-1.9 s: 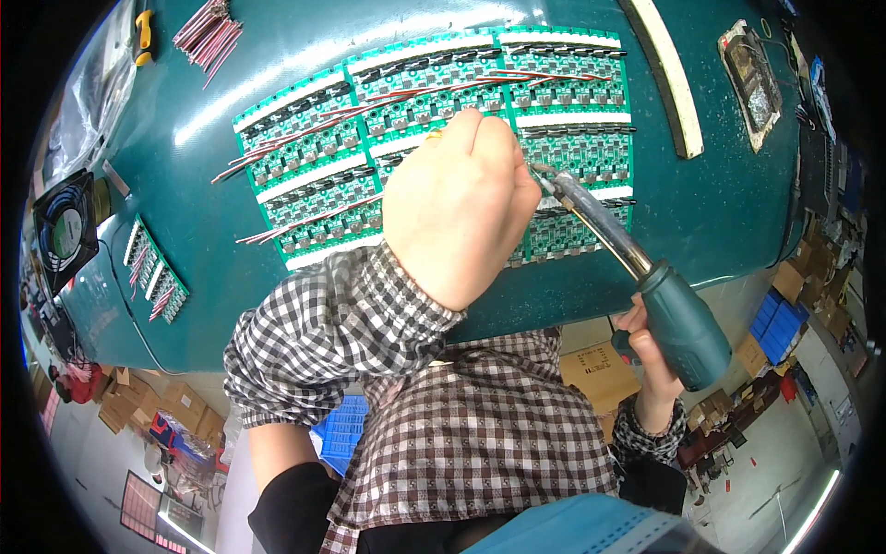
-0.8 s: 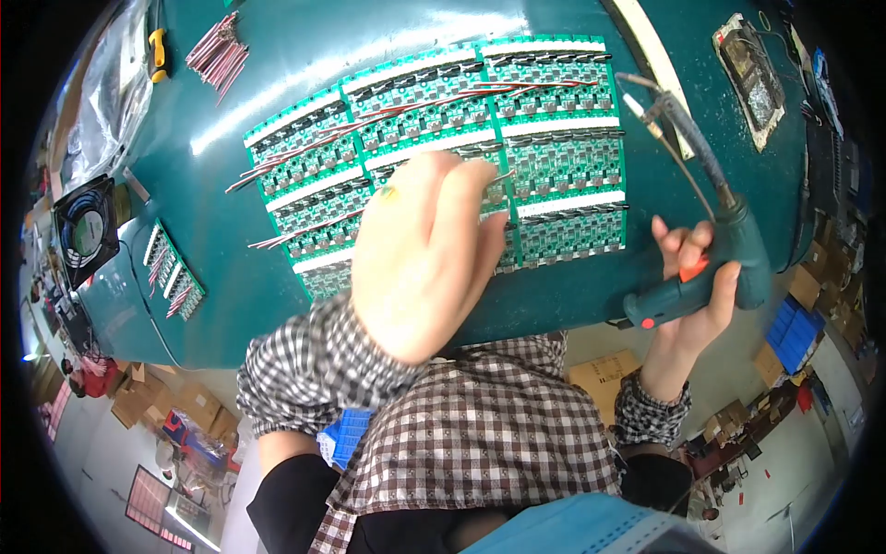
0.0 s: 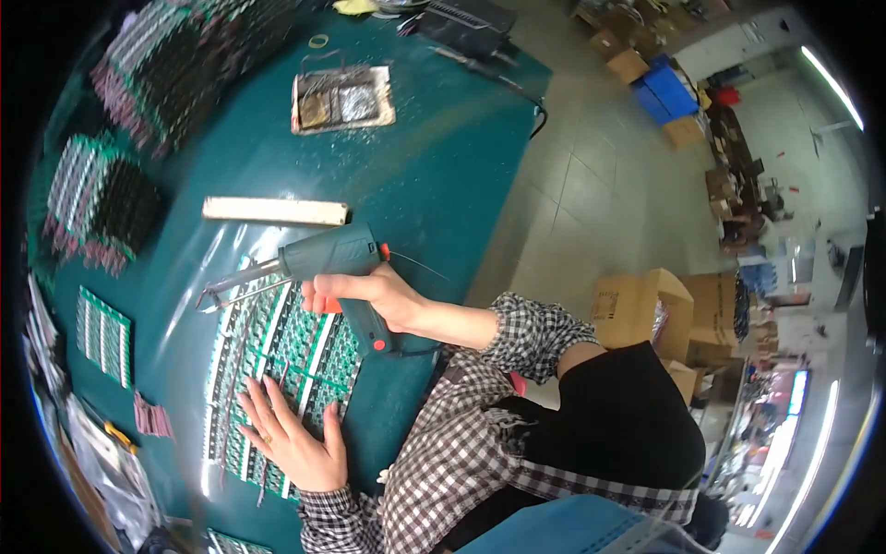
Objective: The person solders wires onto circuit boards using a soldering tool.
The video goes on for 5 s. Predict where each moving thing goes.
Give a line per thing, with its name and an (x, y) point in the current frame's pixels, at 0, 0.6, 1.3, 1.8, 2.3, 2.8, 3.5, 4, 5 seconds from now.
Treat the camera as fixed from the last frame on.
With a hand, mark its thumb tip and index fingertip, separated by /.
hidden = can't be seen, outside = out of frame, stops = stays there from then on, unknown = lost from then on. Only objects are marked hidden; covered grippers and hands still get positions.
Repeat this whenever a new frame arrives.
green soldering gun: (313, 258) (367, 250) (390, 317) (378, 296) (367, 221) (377, 216) (299, 270) (315, 264) (533, 93)
short red, white and black wire: hidden hidden hidden hidden (169, 402) (171, 400) (320, 365) (333, 358) (305, 349)
left hand: (321, 407)/(263, 381) (254, 429)/(232, 409) (236, 381)/(242, 369) (227, 386)/(234, 362) (175, 417)/(173, 424) (171, 406)/(170, 414) (324, 386)/(307, 388) (339, 388)/(327, 380) (307, 359)/(303, 358)
right hand: (321, 283)/(313, 288) (373, 283)/(344, 285) (411, 362)/(371, 331) (400, 339)/(368, 312) (392, 246)/(365, 249) (402, 236)/(372, 243) (319, 349)/(295, 296) (331, 340)/(312, 288) (477, 138)/(462, 119)

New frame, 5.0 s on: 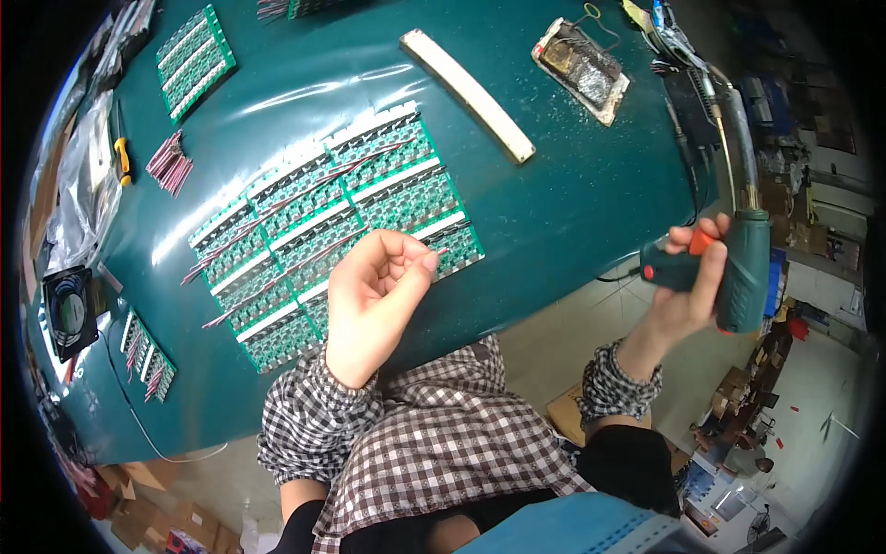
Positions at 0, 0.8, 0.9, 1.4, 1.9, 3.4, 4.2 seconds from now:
green soldering gun: (749, 238) (623, 261) (613, 266) (597, 279) (614, 254) (589, 253) (558, 252)
short red, white and black wire: (435, 252) hidden hidden hidden (406, 238) (371, 227) (374, 226)
left hand: (432, 263)/(426, 258) (441, 250)/(454, 233) (442, 241)/(450, 226) (428, 225)/(443, 221) (398, 252)/(391, 232) (371, 222)/(368, 221) (373, 223)/(368, 221)
right hand: (698, 227)/(692, 201) (631, 287)/(589, 270) (622, 297)/(579, 278) (596, 316)/(560, 288) (616, 288)/(579, 265) (581, 292)/(563, 263) (546, 287)/(537, 266)

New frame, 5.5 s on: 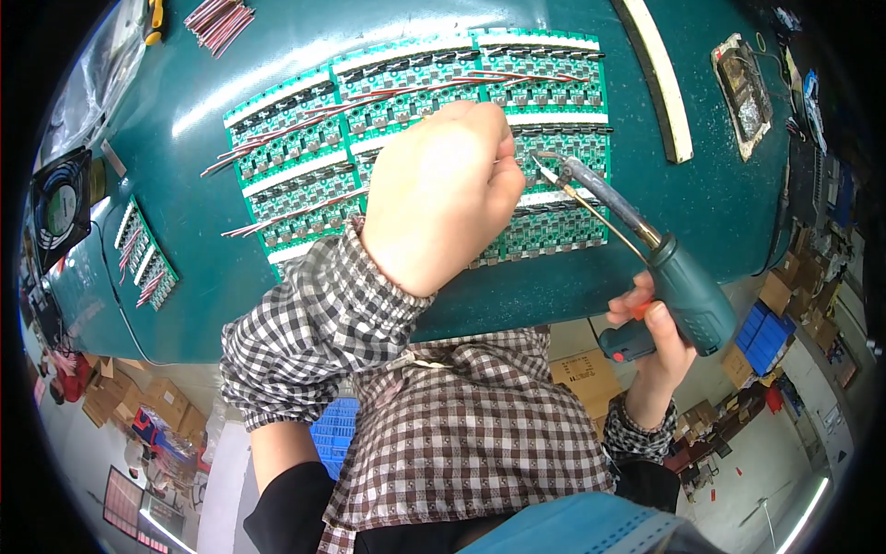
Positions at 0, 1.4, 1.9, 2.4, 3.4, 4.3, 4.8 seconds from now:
green soldering gun: (674, 267) (666, 268) (676, 266) (809, 323) (687, 290) (664, 283) (664, 285)
right hand: (648, 308)/(645, 271) (640, 306)/(638, 269) (648, 308)/(645, 271) (790, 292)/(791, 268) (659, 332)/(657, 285) (632, 324)/(638, 280) (627, 327)/(637, 283)

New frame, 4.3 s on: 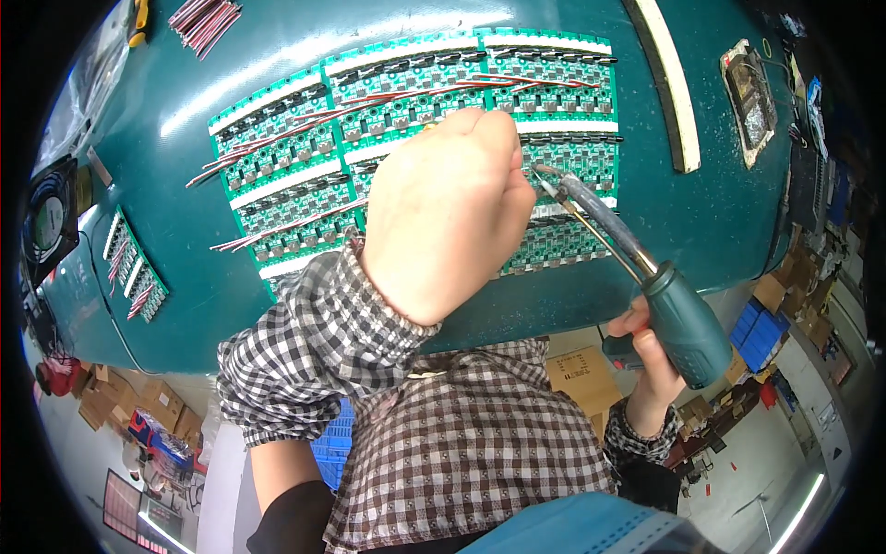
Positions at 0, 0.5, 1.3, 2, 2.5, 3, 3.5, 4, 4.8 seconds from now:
right hand: (635, 335)/(642, 289) (631, 338)/(641, 292) (648, 344)/(652, 291) (640, 342)/(636, 312) (617, 345)/(653, 285) (619, 344)/(655, 287) (643, 338)/(639, 303) (642, 340)/(638, 311) (635, 343)/(644, 295)

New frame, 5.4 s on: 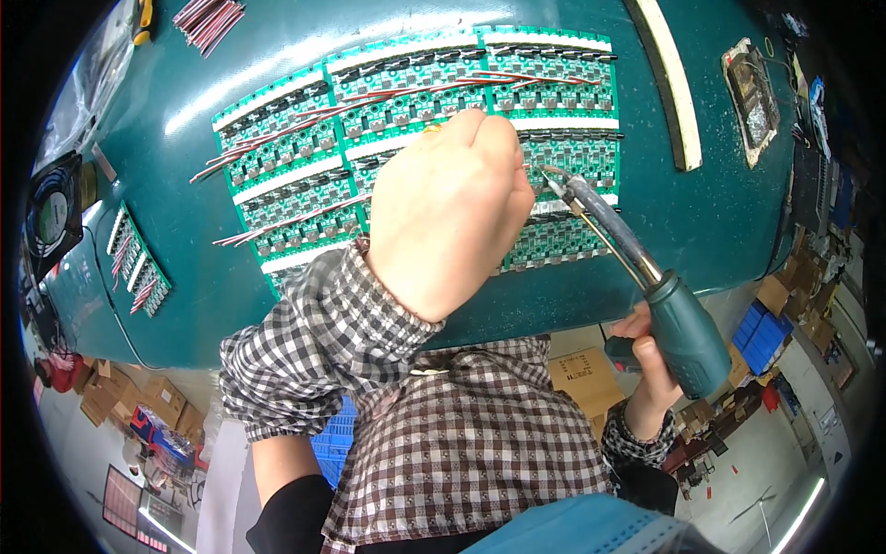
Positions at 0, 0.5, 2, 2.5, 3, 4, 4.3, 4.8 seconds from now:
right hand: (637, 342)/(649, 292) (643, 345)/(648, 297) (610, 350)/(649, 296) (613, 347)/(645, 301) (611, 346)/(642, 303) (629, 342)/(644, 296) (610, 348)/(646, 293) (619, 348)/(652, 296)

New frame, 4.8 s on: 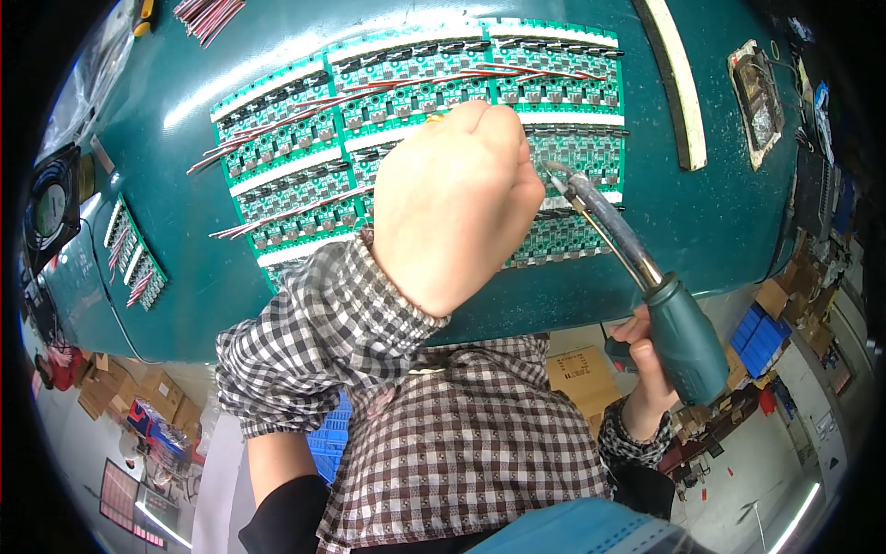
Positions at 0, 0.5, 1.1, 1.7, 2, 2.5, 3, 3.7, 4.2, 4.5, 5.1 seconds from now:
green soldering gun: (670, 306) (770, 290) (775, 288) (713, 297) (705, 295) (714, 287) (692, 295) (677, 292) stops
short red, white and black wire: (529, 162) (509, 165) (487, 162) (490, 163) (491, 164) (495, 166) (510, 166) (528, 167) stops
left hand: (505, 163)/(502, 155) (507, 165)/(507, 158) (494, 170)/(489, 152) (628, 193)/(629, 187) (614, 177)/(621, 179) (515, 174)/(523, 137) (497, 172)/(499, 166) (505, 169)/(504, 156) stops
right hand: (620, 347)/(654, 295) (762, 318)/(745, 281) (761, 304)/(750, 274) (711, 331)/(677, 299) (701, 330)/(666, 296) (713, 321)/(676, 290) (669, 338)/(659, 294) (644, 339)/(646, 293) stops

